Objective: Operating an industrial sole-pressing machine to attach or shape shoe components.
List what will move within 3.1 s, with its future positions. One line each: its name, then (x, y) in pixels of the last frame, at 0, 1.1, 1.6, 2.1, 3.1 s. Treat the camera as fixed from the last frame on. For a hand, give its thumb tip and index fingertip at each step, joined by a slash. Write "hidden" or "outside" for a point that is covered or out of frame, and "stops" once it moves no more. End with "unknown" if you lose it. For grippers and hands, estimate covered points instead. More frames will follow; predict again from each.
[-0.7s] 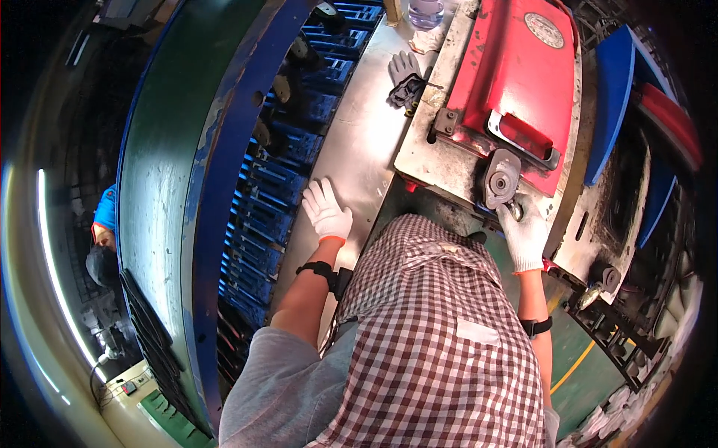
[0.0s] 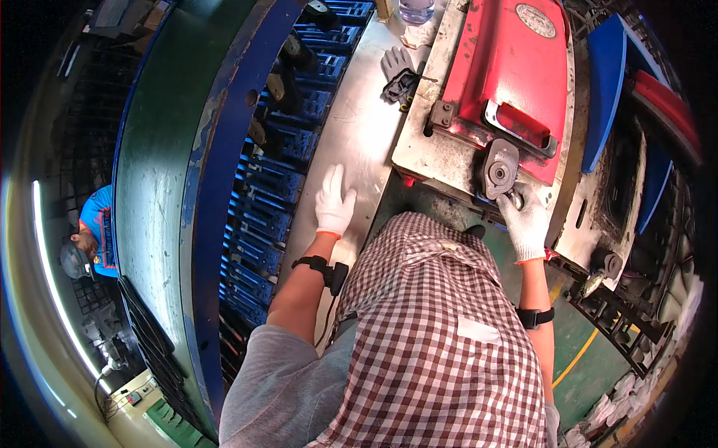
left hand: (357, 192)/(336, 166) (312, 167)/(327, 166) (317, 167)/(332, 158) (336, 172)/(334, 158) (243, 223)/(243, 219)
right hand: (501, 198)/(512, 187) (502, 198)/(514, 188) (501, 198)/(514, 189) (502, 198)/(514, 189) (503, 208)/(511, 204)

